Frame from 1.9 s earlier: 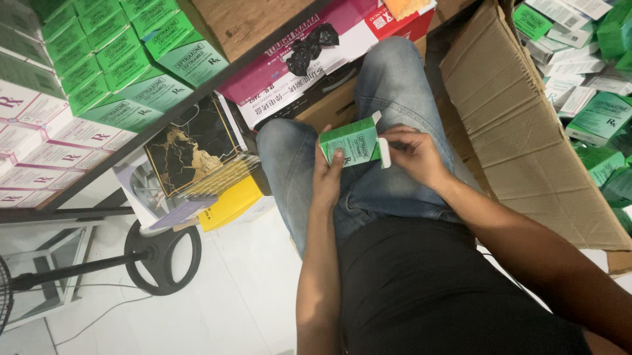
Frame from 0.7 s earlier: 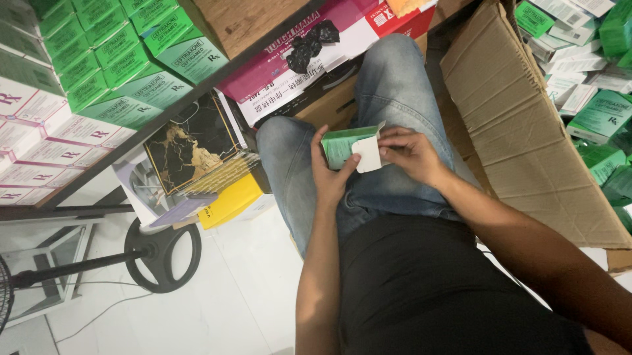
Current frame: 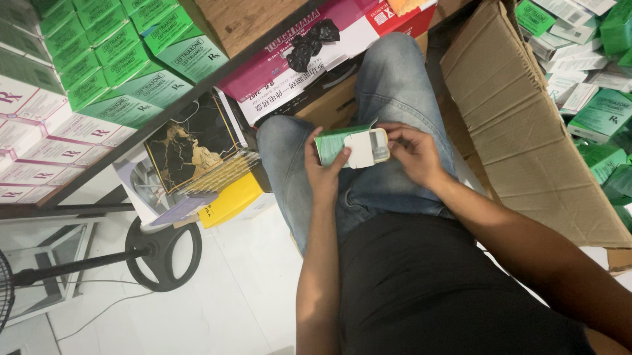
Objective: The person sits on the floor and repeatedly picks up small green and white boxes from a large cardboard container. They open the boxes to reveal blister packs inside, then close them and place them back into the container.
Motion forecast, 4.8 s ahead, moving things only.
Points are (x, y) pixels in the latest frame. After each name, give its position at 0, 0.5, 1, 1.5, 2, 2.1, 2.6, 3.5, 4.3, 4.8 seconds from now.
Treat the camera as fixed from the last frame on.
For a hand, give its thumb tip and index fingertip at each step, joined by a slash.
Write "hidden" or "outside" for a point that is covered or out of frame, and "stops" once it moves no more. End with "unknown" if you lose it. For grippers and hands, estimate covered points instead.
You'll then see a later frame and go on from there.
green ceftriaxone box: (345, 147) (339, 149) (344, 151) (344, 151) (342, 151) (342, 151) (363, 141) (365, 143) (366, 150) (364, 144)
left hand: (348, 150)/(321, 130) (342, 149)/(317, 131) (348, 152)/(321, 132) (349, 153)/(324, 132) (343, 150)/(324, 133) (341, 151)/(327, 134) (349, 153)/(344, 134) (356, 160)/(357, 146) (368, 164)/(357, 140) (360, 157)/(356, 144)
right hand: (388, 142)/(381, 140) (389, 141)/(388, 131) (381, 149)/(382, 130) (381, 150)/(387, 127) (387, 154)/(373, 148) (385, 156)/(369, 149) (391, 149)/(394, 122) (404, 129)/(402, 133) (399, 135)/(399, 139) (399, 135)/(404, 140)

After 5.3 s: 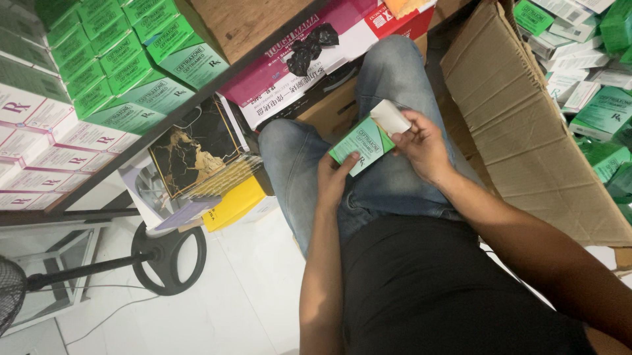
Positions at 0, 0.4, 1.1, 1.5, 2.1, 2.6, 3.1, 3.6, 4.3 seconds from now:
green ceftriaxone box: (361, 145) (363, 144) (366, 144) (365, 145) (363, 144) (366, 146) (365, 146) (365, 143) outside
left hand: (356, 153)/(353, 145) (361, 155)/(356, 146) (365, 158)/(358, 153) (366, 159)/(358, 150) (365, 157)/(357, 151) (366, 162)/(358, 150) (365, 160)/(357, 151) (361, 159)/(355, 149) (286, 44)/outside
right hand: (396, 135)/(398, 114) (394, 137)/(387, 124) (398, 130)/(389, 123) (385, 144)/(387, 130) (389, 137)/(383, 119) (391, 137)/(385, 128) (392, 137)/(388, 130) (383, 151)/(379, 126) outside

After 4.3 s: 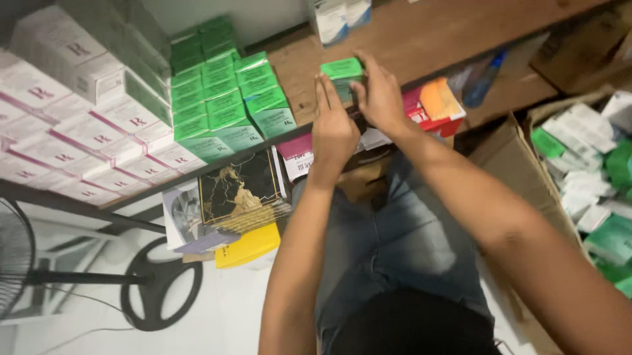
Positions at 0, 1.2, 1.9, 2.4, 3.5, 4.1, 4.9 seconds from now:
green ceftriaxone box: (343, 79) (273, 105) (261, 109) stops
white Rx medicine box: hidden hidden hidden hidden (481, 201) (466, 201) (472, 198)
left hand: (345, 113)/(321, 68) (291, 72)/(254, 47) (482, 216)/(465, 174) (465, 220)/(451, 185) (460, 216)/(453, 192) (441, 204)/(444, 197) (448, 198)/(455, 191)
right hand: (354, 79)/(354, 46) (316, 72)/(291, 34) (562, 180)/(576, 163) (515, 228)/(517, 221) (522, 206)/(516, 183) (491, 189)/(484, 181) (499, 207)/(513, 201)

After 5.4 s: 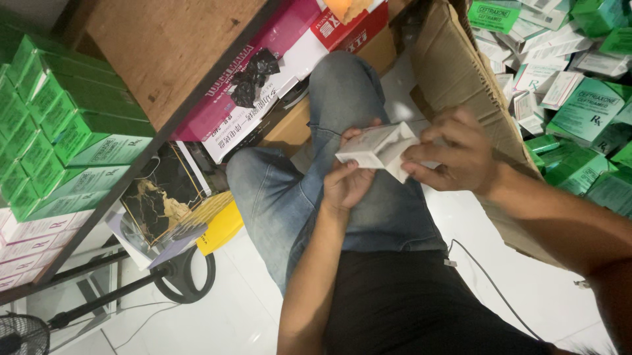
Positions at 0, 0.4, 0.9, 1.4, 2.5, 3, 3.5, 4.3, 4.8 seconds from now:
white Rx medicine box: (376, 150) (378, 150) (377, 138) (373, 137) stops
white plastic blister tray: hidden hidden hidden hidden (425, 105) (422, 107) (413, 115) hidden hidden
left hand: (355, 166)/(358, 132) (350, 161)/(352, 130) (365, 166)/(343, 120) (356, 163)/(338, 128) stops
right hand: (402, 164)/(409, 154) (408, 160)/(410, 145) (409, 137)/(406, 135) (421, 123)/(415, 122) (424, 112)/(424, 102) (417, 122)/(422, 106) (425, 115)/(420, 115) (403, 142)/(406, 129) (419, 119)/(431, 92)

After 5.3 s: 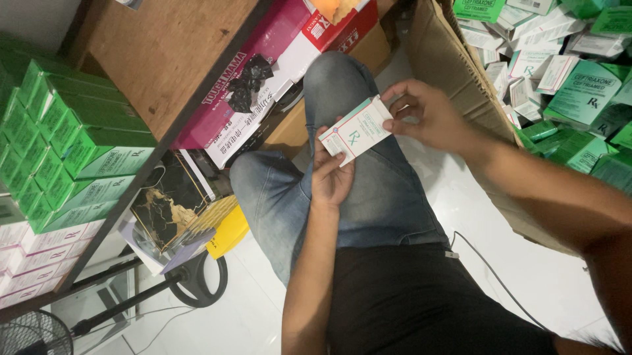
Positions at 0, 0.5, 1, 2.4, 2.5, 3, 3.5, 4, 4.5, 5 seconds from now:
white Rx medicine box: (357, 132) (356, 135) (362, 144) outside outside outside outside outside outside hidden
left hand: (343, 157)/(325, 127) (341, 155)/(329, 124) (355, 148)/(336, 116) (253, 13)/outside outside outside outside (271, 8)/outside (377, 125)/(366, 98) (378, 146)/(372, 119)
right hand: (385, 125)/(384, 98) (389, 130)/(378, 114) (388, 154)/(362, 124) (244, 32)/outside outside outside outside outside (453, 10)/outside (506, 10)/outside

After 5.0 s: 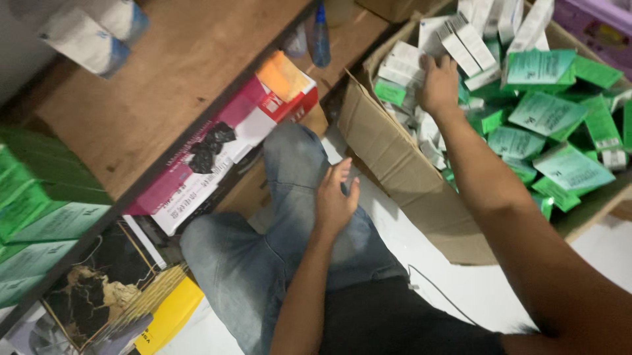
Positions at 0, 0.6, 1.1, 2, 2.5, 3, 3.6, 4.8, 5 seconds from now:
white Rx medicine box: hidden hidden (362, 122) (349, 146) (349, 138) (340, 137) (347, 144) (342, 143) (341, 144)
left hand: (355, 181)/(348, 159) (356, 179)/(352, 163) (371, 183)/(330, 148) (338, 175)/(321, 157) (339, 171)/(313, 147) (337, 170)/(305, 145) (337, 171)/(314, 153) (332, 172)/(309, 154) (332, 172)/(309, 154)
right hand: (421, 91)/(424, 63) (420, 113)/(414, 93) (367, 123)/(377, 109) (365, 131)/(361, 117) (373, 119)/(376, 107) (366, 132)/(358, 132) (376, 115)/(371, 120) (365, 131)/(373, 115) (368, 135)/(367, 128)

